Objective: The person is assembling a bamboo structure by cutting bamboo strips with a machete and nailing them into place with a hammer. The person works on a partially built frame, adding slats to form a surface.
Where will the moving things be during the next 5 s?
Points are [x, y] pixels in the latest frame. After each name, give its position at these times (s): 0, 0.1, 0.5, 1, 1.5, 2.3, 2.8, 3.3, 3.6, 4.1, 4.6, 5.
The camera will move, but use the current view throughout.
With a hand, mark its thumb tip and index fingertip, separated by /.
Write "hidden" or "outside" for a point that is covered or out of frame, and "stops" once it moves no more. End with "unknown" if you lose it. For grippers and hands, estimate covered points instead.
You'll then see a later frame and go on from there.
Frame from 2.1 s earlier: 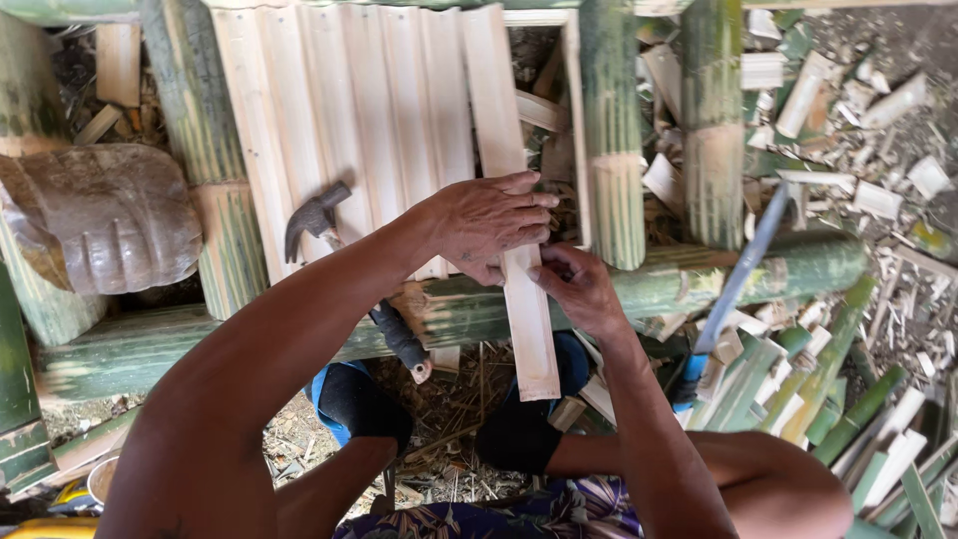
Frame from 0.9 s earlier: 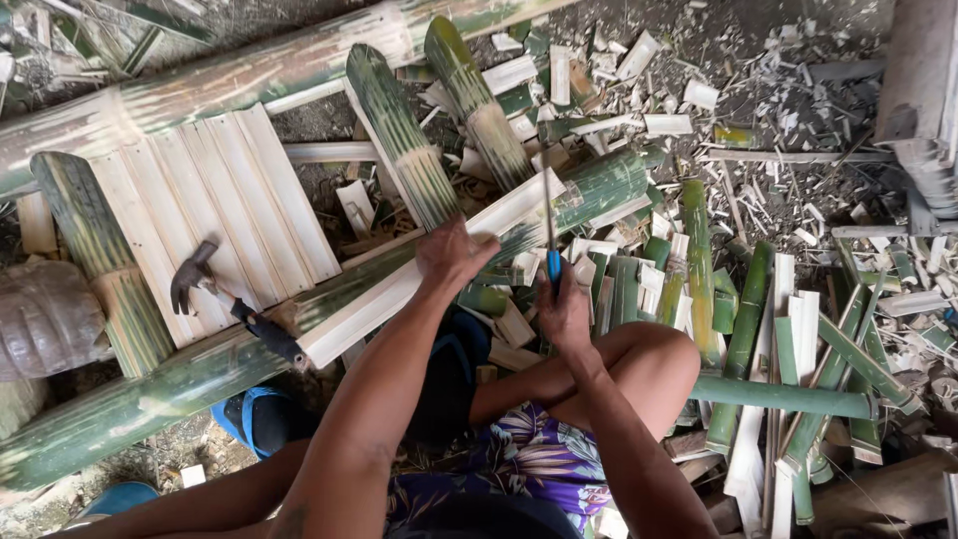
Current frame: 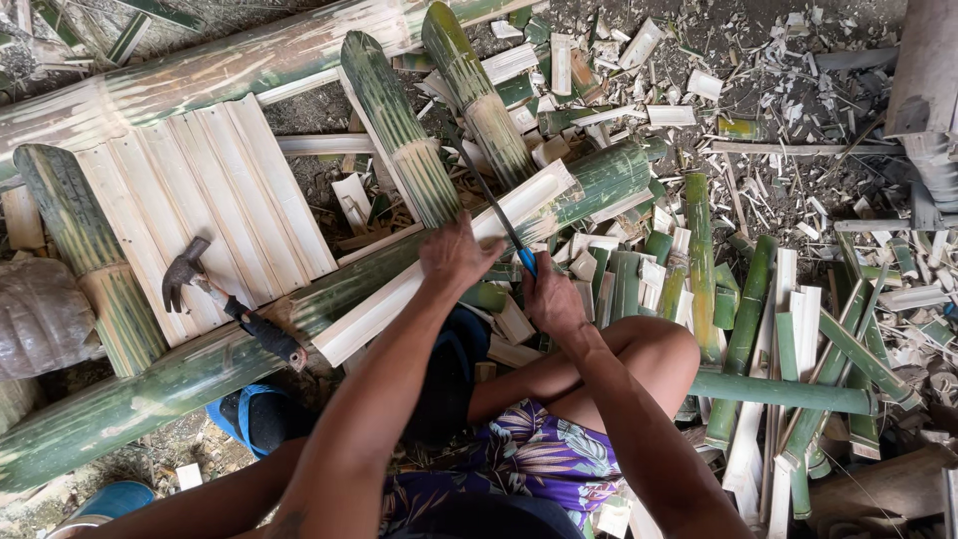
blue-handled machete: [506, 228] [505, 221] [550, 139] [574, 133] [541, 183] [535, 173] [548, 205] [517, 198] stops
bamboo slat: [445, 265] [448, 257] [520, 237] [560, 185] [520, 257] [517, 260] [456, 268] [331, 232] [318, 174] [310, 178] [286, 184] [286, 184]
left hand: [503, 248]/[458, 227] [480, 269]/[445, 228] [504, 287]/[496, 288] [511, 304]/[505, 281] [513, 305]/[510, 295] [509, 297]/[500, 295] [468, 291]/[444, 251] [324, 271]/[312, 222] [289, 304]/[284, 291] [288, 303]/[285, 295] [152, 319]/[154, 312] [25, 335]/[21, 323]
right hand: [526, 269]/[536, 263] [527, 266]/[539, 261] [550, 239]/[561, 233] [565, 230]/[579, 217] [554, 237]/[572, 224] [551, 235]/[572, 224] [548, 254]/[565, 242] [392, 255]/[389, 236] [353, 218]/[359, 207] [342, 228]/[357, 211] [239, 332]/[249, 309] [231, 321]/[238, 297]

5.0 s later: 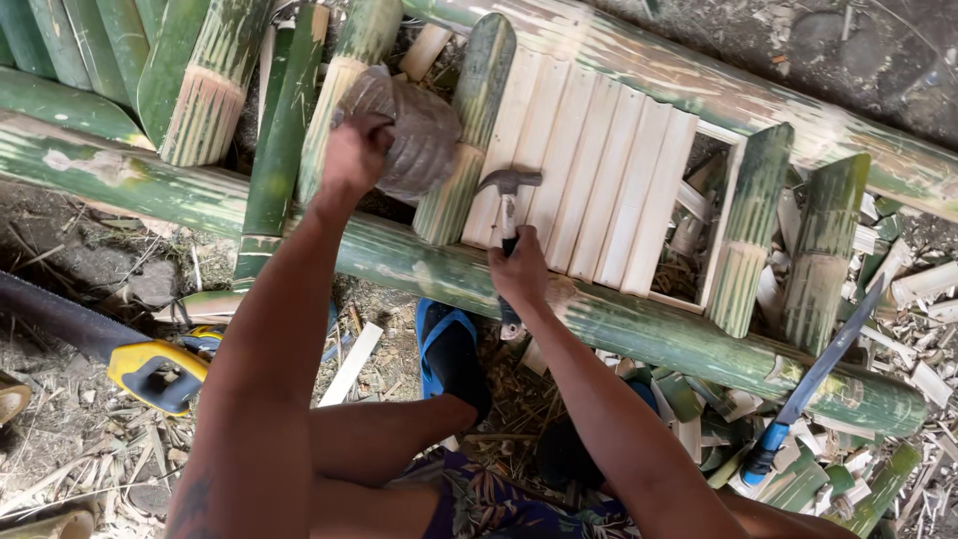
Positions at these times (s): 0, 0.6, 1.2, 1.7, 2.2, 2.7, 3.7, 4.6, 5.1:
claw hammer: [509, 232] [510, 230] [647, 267] [664, 354] [643, 347] [666, 347] [613, 305] [503, 220] [518, 224]
left hand: [384, 131]/[389, 120] [387, 146]/[382, 140] [490, 141]/[495, 132] [628, 274]/[629, 274] [618, 284]/[625, 278] [605, 270]/[637, 260] [585, 258]/[607, 236] [394, 141]/[388, 143] [383, 98]/[385, 96]
right hand: [496, 246]/[514, 232] [495, 244]/[512, 232] [634, 285]/[635, 267] [657, 376]/[667, 372] [641, 372]/[657, 359] [658, 372]/[670, 360] [603, 329]/[612, 331] [493, 243]/[504, 244] [506, 250]/[514, 251]

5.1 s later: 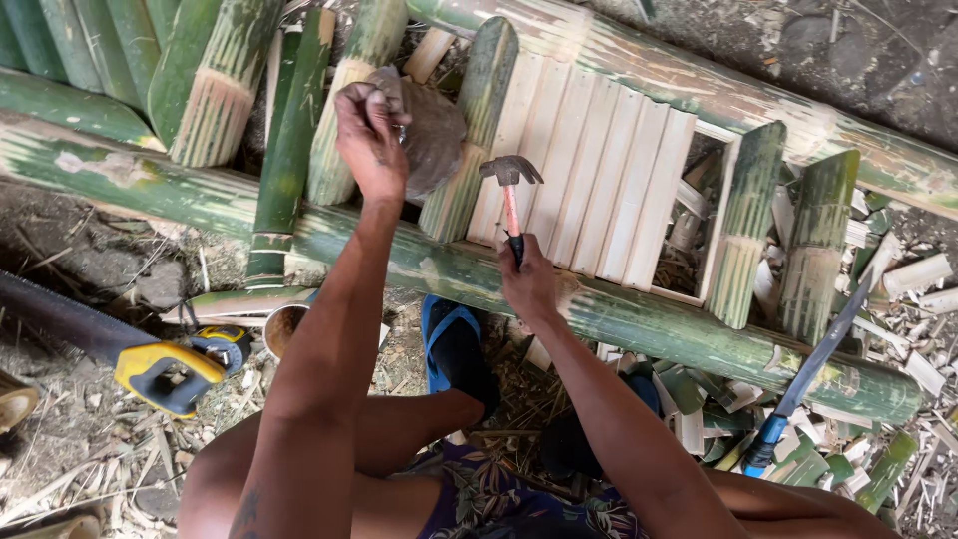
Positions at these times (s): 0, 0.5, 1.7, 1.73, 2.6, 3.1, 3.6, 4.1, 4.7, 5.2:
claw hammer: [513, 222] [674, 234] [733, 174] [731, 176] [702, 151] [695, 153] [615, 240] [555, 283] stops
bamboo slat: [295, 123] [295, 123] [295, 123] [295, 123] [295, 123] [295, 123] [295, 123] [277, 164] [368, 134] [668, 275]
left hand: [376, 96]/[377, 95] [630, 159]/[635, 151] [668, 217]/[656, 210] [667, 217]/[655, 210] [666, 216]/[660, 208] [668, 217]/[661, 209] [555, 228]/[566, 219] [312, 211]/[298, 186] [393, 224]/[387, 218] [600, 340]/[598, 330]
right hand: [502, 247]/[509, 249] [660, 253]/[659, 256] [719, 205]/[718, 203] [716, 203]/[715, 200] [694, 183]/[693, 189] [694, 175]/[693, 179] [611, 270]/[621, 257] [487, 299]/[487, 278] [458, 277]/[461, 258] [668, 325]/[679, 304]

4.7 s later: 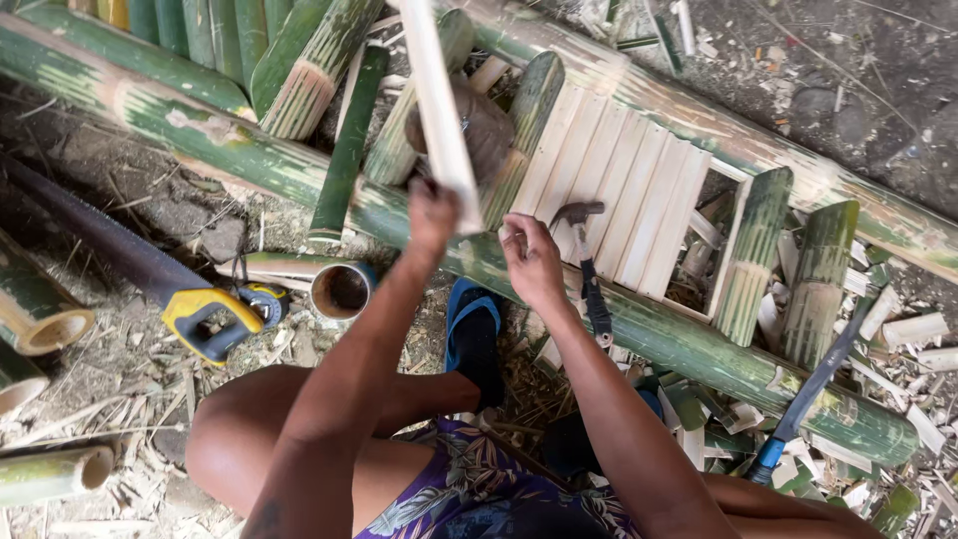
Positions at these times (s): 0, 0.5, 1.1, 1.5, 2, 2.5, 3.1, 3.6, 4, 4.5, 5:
blue-handled machete: [811, 389] [811, 389] [811, 389] [811, 389] [811, 389] [811, 389] [811, 389] [811, 389] [795, 397] [821, 432] [773, 406]
bamboo slat: [440, 105] [684, 268] [696, 266] [685, 251] [689, 254] [688, 260] [689, 264] [694, 268] [674, 273] [670, 349] [672, 372]
left hand: [448, 186]/[442, 182] [618, 316]/[617, 307] [665, 282]/[716, 275] [652, 282]/[692, 283] [654, 284]/[687, 289] [652, 300]/[698, 296] [661, 312]/[696, 298] [664, 315]/[705, 300] [680, 357]/[707, 326] [753, 395]/[724, 339] [749, 415]/[720, 355]
right hand: [505, 232]/[508, 218] [681, 312]/[693, 295] [692, 310]/[702, 295] [685, 308]/[696, 297] [682, 309]/[694, 298] [689, 312]/[686, 309] [688, 313]/[679, 314] [691, 317]/[684, 321] [785, 415]/[766, 420] [783, 459]/[804, 452] [756, 455]/[775, 447]

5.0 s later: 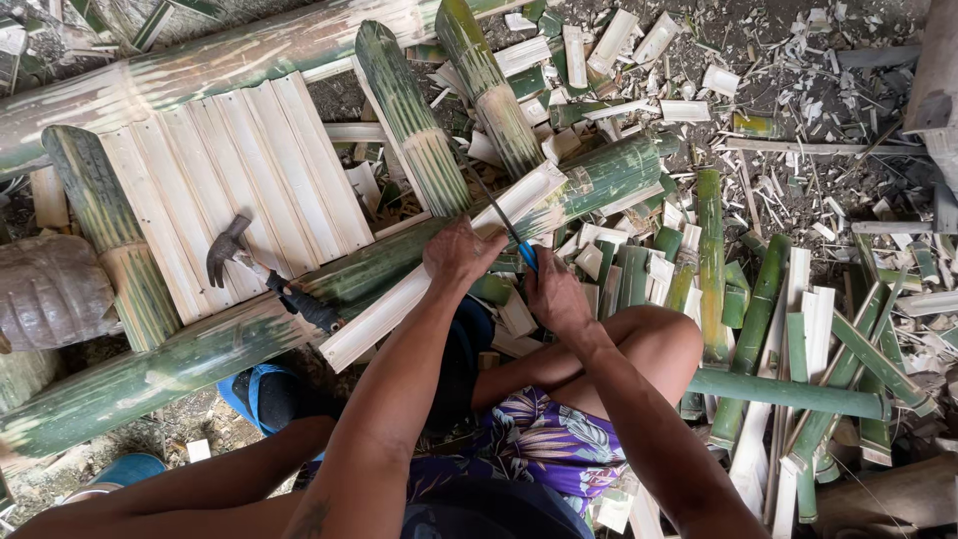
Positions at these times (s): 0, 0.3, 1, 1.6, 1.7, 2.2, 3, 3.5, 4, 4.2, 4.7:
blue-handled machete: [506, 222] [506, 224] [530, 163] [560, 131] [542, 143] [564, 144] [563, 184] stops
bamboo slat: [445, 266] [446, 264] [511, 262] [580, 147] [525, 238] [539, 194] [464, 253] [343, 178] [361, 150] [354, 149] [295, 196]
left hand: [509, 241]/[461, 217] [497, 254]/[452, 226] [508, 281]/[502, 269] [510, 288]/[499, 280] [513, 290]/[506, 281] [506, 276]/[512, 255] [468, 275]/[460, 224] [327, 254]/[309, 209] [307, 261]/[311, 254] [307, 260]/[314, 257] [299, 215]/[292, 183]
right hand: [531, 268]/[538, 246] [531, 267]/[541, 262] [550, 234]/[570, 223] [574, 216]/[592, 197] [563, 220]/[584, 209] [570, 210]/[587, 203] [570, 252]/[579, 258] [397, 221]/[398, 209] [389, 195]/[395, 188] [383, 193]/[391, 183] [398, 193]/[387, 187]

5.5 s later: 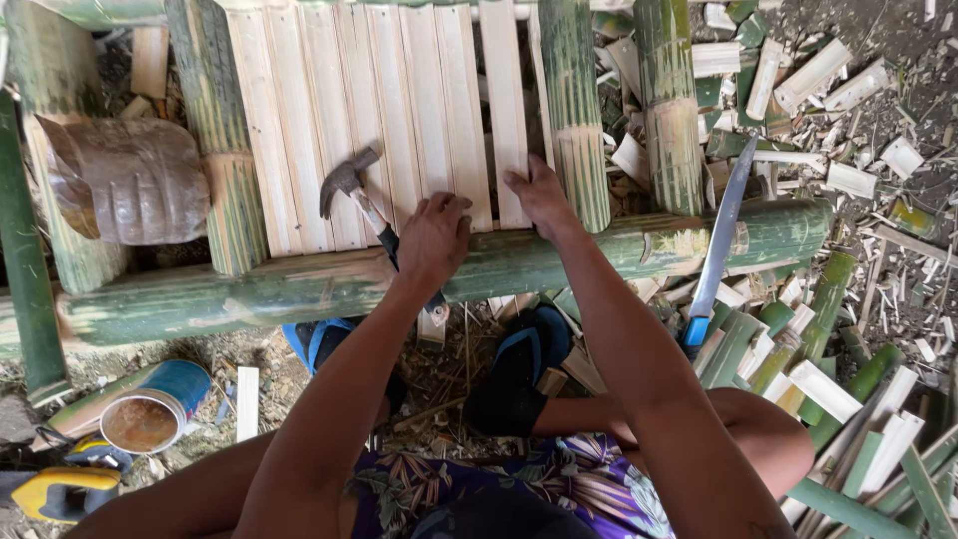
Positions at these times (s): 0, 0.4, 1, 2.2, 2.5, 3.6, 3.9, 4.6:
claw hammer: [379, 225] [379, 225] [379, 225] [323, 233] [331, 228] [565, 269] stops
bamboo slat: [506, 114] [495, 116] [481, 120] [481, 120] [481, 120] [504, 111] stops
left hand: [463, 222]/[465, 209] [461, 218]/[463, 207] [394, 201]/[401, 185] [185, 201]/[185, 204] [61, 178]/[67, 160] [510, 219]/[515, 214] [509, 218]/[515, 214] [494, 208]/[519, 181]
right hand: [505, 174]/[513, 164] [495, 175]/[496, 175] [451, 184]/[467, 159] [304, 249]/[307, 231] [318, 247]/[315, 232] [568, 291]/[578, 245] [559, 297]/[561, 242] [561, 293]/[569, 245]

